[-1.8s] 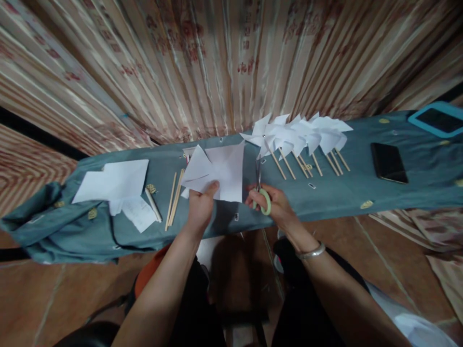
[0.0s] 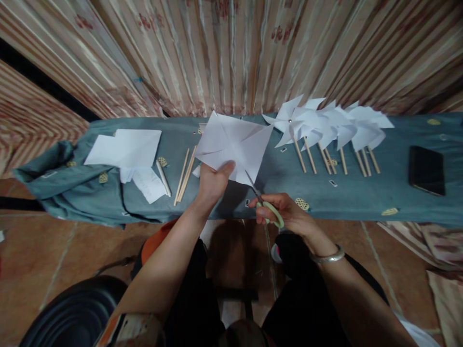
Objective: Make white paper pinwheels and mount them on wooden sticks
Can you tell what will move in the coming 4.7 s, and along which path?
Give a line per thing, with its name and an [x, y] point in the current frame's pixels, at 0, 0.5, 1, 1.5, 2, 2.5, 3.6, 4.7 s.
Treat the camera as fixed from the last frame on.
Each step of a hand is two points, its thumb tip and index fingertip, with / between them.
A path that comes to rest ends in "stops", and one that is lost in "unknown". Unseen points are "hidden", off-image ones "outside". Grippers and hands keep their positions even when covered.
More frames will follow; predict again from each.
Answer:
white paper square with diagonal slits: [233, 147] [236, 149] [235, 150] [236, 150] [238, 152] [240, 152] [244, 154] [244, 156]
left hand: [238, 160]/[224, 145] [239, 162]/[228, 147] [238, 164]/[229, 149] [240, 166]/[233, 155] [243, 168]/[235, 159] [244, 168]/[237, 160] [246, 170]/[239, 160] [248, 170]/[240, 161]
right hand: [253, 211]/[253, 212] [252, 212]/[253, 210] [251, 211]/[251, 208] [249, 209]/[250, 206] stops

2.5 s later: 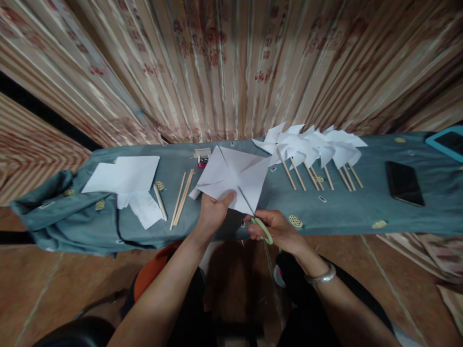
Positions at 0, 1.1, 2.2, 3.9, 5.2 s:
white paper square with diagonal slits: [233, 176] [237, 178] [237, 179] [239, 192] [236, 191]
green-handled scissors: [255, 217] [257, 218] [257, 217] [288, 204] [284, 204]
left hand: [238, 191]/[231, 183] [240, 192]/[233, 183] [241, 193]/[234, 183] [232, 204]/[216, 183] [241, 219]/[239, 202]
right hand: [244, 228]/[244, 225] [247, 226]/[244, 225] [244, 226]/[245, 224] [284, 206]/[287, 201] [245, 202]/[246, 188]

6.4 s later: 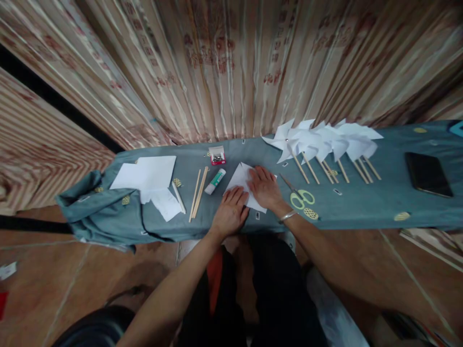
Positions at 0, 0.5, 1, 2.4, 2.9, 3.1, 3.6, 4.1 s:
green and white glue stick: [216, 180] [218, 179] [242, 184] [272, 170] [267, 170] [266, 170] [264, 172] [259, 170]
left hand: [248, 209]/[249, 195] [220, 189]/[216, 176] [240, 192]/[237, 182] [250, 201]/[252, 188] [258, 210]/[256, 193] stops
right hand: [250, 182]/[251, 171] [249, 182]/[252, 169] [246, 179]/[243, 181] [265, 170]/[267, 171] [257, 173]/[262, 175] unknown

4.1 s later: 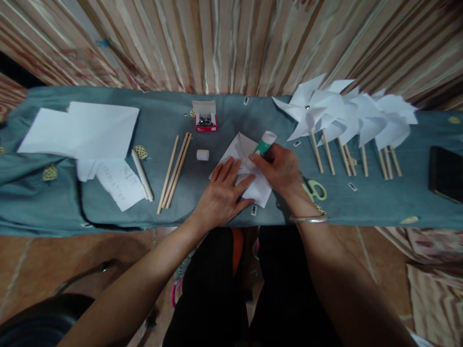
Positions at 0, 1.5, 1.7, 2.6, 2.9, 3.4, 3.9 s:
green and white glue stick: [263, 147] [260, 159] [264, 163] [271, 160] [268, 158] [264, 156] [261, 160]
right hand: [250, 155]/[257, 159] [249, 170]/[252, 165] [253, 172]/[253, 167] [258, 168]/[260, 162] [256, 165]/[258, 159] [251, 164]/[253, 159] [250, 168]/[251, 167]

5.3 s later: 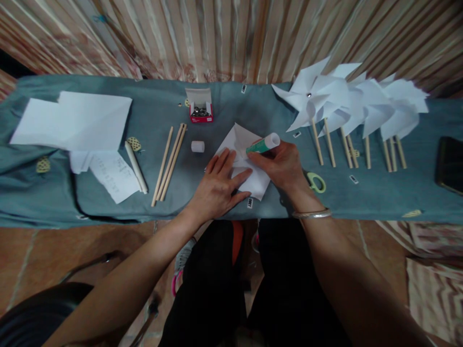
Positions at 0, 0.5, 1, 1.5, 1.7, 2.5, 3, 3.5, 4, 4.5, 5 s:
white paper square with diagonal slits: [240, 162] [240, 162] [240, 162] [240, 162] [240, 162] [240, 162] [240, 162] [240, 162] [243, 160] [250, 174] [250, 172]
green and white glue stick: [262, 146] [265, 132] [271, 128] [254, 143] [250, 146] [245, 154] [215, 150] [202, 146] stops
white glue stick cap: [198, 147] [198, 147] [198, 145] [214, 152] [215, 152] [218, 161] [195, 164] [187, 156] stops
left hand: [249, 195]/[251, 173] [250, 196]/[251, 167] [197, 156]/[204, 139] [221, 160]/[216, 146] [223, 161]/[221, 147] [224, 167]/[227, 156] [208, 163]/[207, 153] [225, 183]/[228, 165] [241, 188]/[244, 186] [248, 204]/[253, 196] [246, 203]/[254, 198]
right hand: [249, 154]/[252, 154] [263, 126]/[260, 137] [276, 117]/[268, 131] [257, 142]/[256, 141] [256, 144]/[255, 142] [247, 154]/[248, 152] [240, 150]/[239, 148] [266, 165]/[255, 162] [269, 177]/[253, 172] [262, 196]/[262, 198] [259, 189]/[257, 193]

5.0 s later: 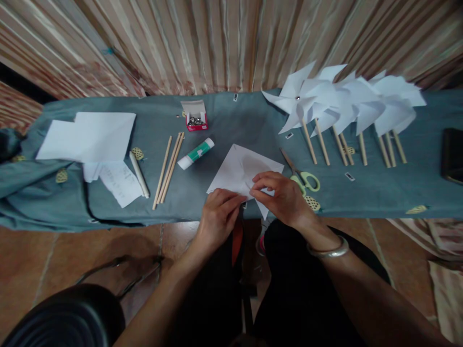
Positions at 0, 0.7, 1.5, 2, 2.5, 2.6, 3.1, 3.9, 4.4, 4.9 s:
left hand: [239, 204]/[248, 199] [238, 198]/[247, 194] [239, 199]/[245, 194] [243, 199]/[246, 195] [230, 194]/[235, 189] [223, 187]/[228, 185] [254, 208]/[255, 202] [241, 214]/[247, 207] [243, 209]/[249, 203] [240, 207]/[244, 200]
right hand: [252, 191]/[251, 194] [256, 187]/[253, 192] [255, 191]/[238, 184] [260, 187]/[243, 177] [276, 171]/[268, 158] [277, 175]/[269, 165] [275, 181]/[264, 174] [257, 200]/[255, 201] [250, 192]/[250, 189] [258, 189]/[245, 185]

